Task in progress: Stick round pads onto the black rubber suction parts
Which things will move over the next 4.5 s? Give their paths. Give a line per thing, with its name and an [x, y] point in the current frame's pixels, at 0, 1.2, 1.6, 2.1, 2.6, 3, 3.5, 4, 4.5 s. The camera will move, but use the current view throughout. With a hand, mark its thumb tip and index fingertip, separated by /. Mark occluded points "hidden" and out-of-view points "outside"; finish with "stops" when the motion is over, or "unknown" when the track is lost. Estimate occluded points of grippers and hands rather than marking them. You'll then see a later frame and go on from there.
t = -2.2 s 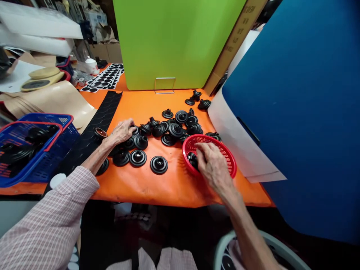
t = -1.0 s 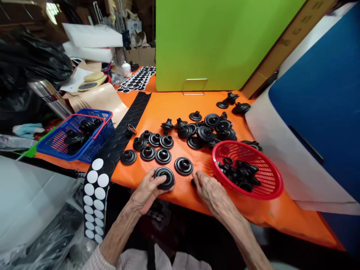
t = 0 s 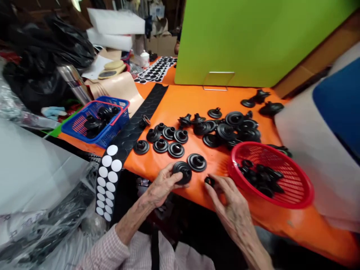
black rubber suction disc: [182, 173] [191, 175] [193, 172] [191, 176] [177, 136] [173, 134] stops
black rubber suction disc: [197, 162] [197, 162] [197, 162] [197, 162] [197, 162] [194, 163] [195, 172] stops
small black plastic knob: [209, 181] hidden [193, 181] [191, 183] hidden hidden hidden hidden hidden
left hand: [188, 174]/[188, 168] [192, 182]/[190, 170] [193, 180]/[185, 171] [190, 185]/[189, 174] [181, 141]/[174, 129] [199, 164]/[197, 157] [200, 182]/[199, 167] [197, 173]/[197, 168] [196, 171]/[196, 169]
right hand: [209, 185]/[207, 177] [192, 182]/[195, 172] [192, 182]/[196, 169] [191, 184]/[194, 174] [199, 163]/[202, 154] [200, 171]/[202, 158] [198, 181]/[200, 171] [201, 175]/[197, 166] [195, 181]/[197, 171]

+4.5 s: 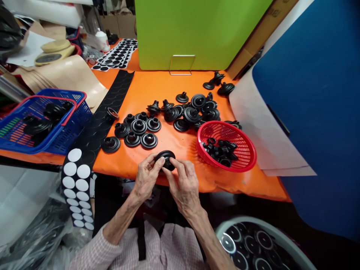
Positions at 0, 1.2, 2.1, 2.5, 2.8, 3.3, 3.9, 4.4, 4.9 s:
black rubber suction disc: [165, 159] [164, 156] [171, 161] [166, 163] [162, 140] [146, 133] stops
black rubber suction disc: hidden hidden hidden hidden hidden hidden [186, 109] [172, 146] [152, 164]
left hand: [165, 158]/[166, 156] [168, 160]/[167, 151] [176, 176]/[172, 160] [176, 171]/[174, 162] [168, 144]/[162, 134] [192, 121]/[187, 108] [197, 105]/[190, 110] [177, 141]/[182, 145] [147, 154]/[155, 153]
right hand: [166, 168]/[166, 158] [172, 160]/[173, 153] [179, 166]/[178, 157] [175, 166]/[173, 160] [195, 156]/[191, 148] [206, 140]/[204, 142] [203, 139]/[201, 139] [168, 155]/[171, 132] [149, 171]/[150, 147]

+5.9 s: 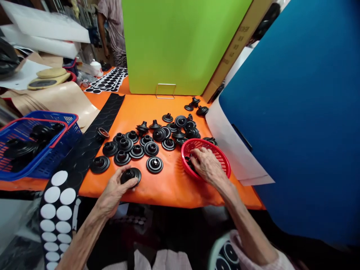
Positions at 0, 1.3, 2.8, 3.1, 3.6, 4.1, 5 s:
black rubber suction disc: [130, 177] [149, 177] [145, 177] [144, 177] [145, 179] [145, 188] [141, 180]
left hand: [140, 177]/[133, 168] [152, 180]/[151, 169] [146, 173]/[148, 170] [143, 170]/[147, 171] [143, 178]/[147, 171] [148, 183]/[154, 181] [143, 175]/[147, 174]
right hand: [190, 157]/[189, 157] [159, 182]/[161, 169] [153, 177]/[148, 174] [143, 188]/[147, 173] [148, 186]/[147, 178] [151, 198]/[139, 192] [157, 200]/[143, 195]

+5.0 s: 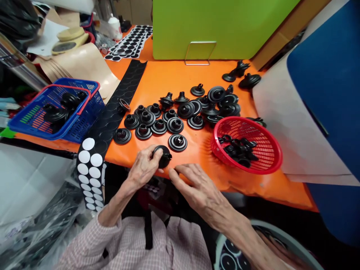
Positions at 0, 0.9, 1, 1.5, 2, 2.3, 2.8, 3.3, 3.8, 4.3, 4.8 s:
black rubber suction disc: [162, 156] [170, 160] [170, 160] [173, 161] [160, 131] [158, 129] stops
black rubber suction disc: [196, 121] [196, 121] [196, 121] [196, 121] [194, 120] [190, 124] [169, 148] [169, 154] [161, 155] [168, 159] [172, 162]
left hand: [166, 151]/[169, 151] [178, 167]/[176, 154] [177, 165]/[175, 154] [178, 171]/[177, 156] [164, 137]/[159, 124] [161, 137]/[155, 125] [171, 141]/[173, 142] [169, 149]/[174, 148] [163, 152]/[166, 150] [174, 163]/[174, 154] [178, 167]/[176, 156]
right hand: [180, 177]/[166, 171] [174, 173]/[175, 160] [175, 174]/[180, 155] [179, 166]/[177, 157] [194, 128]/[191, 115] [194, 124]/[190, 118] [221, 134]/[214, 131] [229, 134]/[228, 127] [197, 172]/[187, 155] [179, 170]/[178, 160] [181, 169]/[184, 154]

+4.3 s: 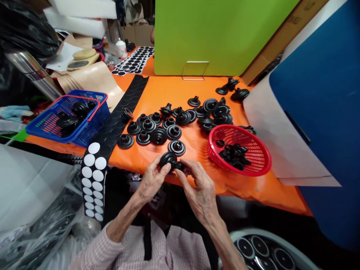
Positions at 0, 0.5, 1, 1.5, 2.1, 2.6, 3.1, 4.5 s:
black rubber suction disc: [177, 148] [177, 148] [177, 148] [177, 148] [177, 147] [188, 160] [170, 157] [172, 161]
black rubber suction disc: [168, 161] [172, 164] [167, 156] [166, 160] [164, 148] [170, 139] stops
small black plastic knob: [179, 166] [174, 164] [169, 163] [167, 166] [172, 142] stops
left hand: [174, 164]/[174, 157] [178, 168]/[176, 158] [167, 163]/[163, 152] [168, 168]/[166, 157] [153, 146]/[150, 140] [177, 143]/[170, 134] [169, 150]/[172, 149] [176, 164]/[175, 156]
right hand: [179, 171]/[178, 161] [180, 170]/[183, 157] [171, 165]/[175, 153] [168, 168]/[173, 157] [175, 147]/[177, 138] [193, 161]/[192, 158] [221, 142]/[221, 137] [179, 164]/[174, 162]

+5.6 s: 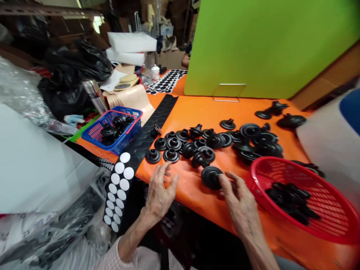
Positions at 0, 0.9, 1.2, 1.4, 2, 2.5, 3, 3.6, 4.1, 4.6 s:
black rubber suction disc: hidden hidden hidden hidden [168, 169] [168, 169] [168, 169] [167, 169] [176, 189] [178, 193]
long strip of round pads: [141, 145] [141, 143] [140, 146] [136, 152] [135, 157] [136, 151] stops
round black pad: hidden hidden hidden hidden [134, 183] [141, 170] [149, 191] [196, 198] [187, 196] [179, 192]
left hand: [177, 173]/[171, 161] [122, 165]/[115, 164] [124, 167]/[119, 166] [121, 174]/[120, 175] [125, 179]/[128, 177] [120, 179]/[119, 176] [152, 193]/[154, 190] [171, 171]/[165, 168] [177, 197]/[177, 178] [178, 202]/[179, 182]
right hand: [221, 175]/[221, 172] [146, 161]/[142, 156] [150, 138]/[146, 133] [155, 139]/[154, 137] [130, 182]/[133, 176] [144, 173]/[141, 176] [156, 199]/[155, 190] [202, 205]/[200, 197] [197, 199]/[194, 201] [190, 196]/[186, 200]

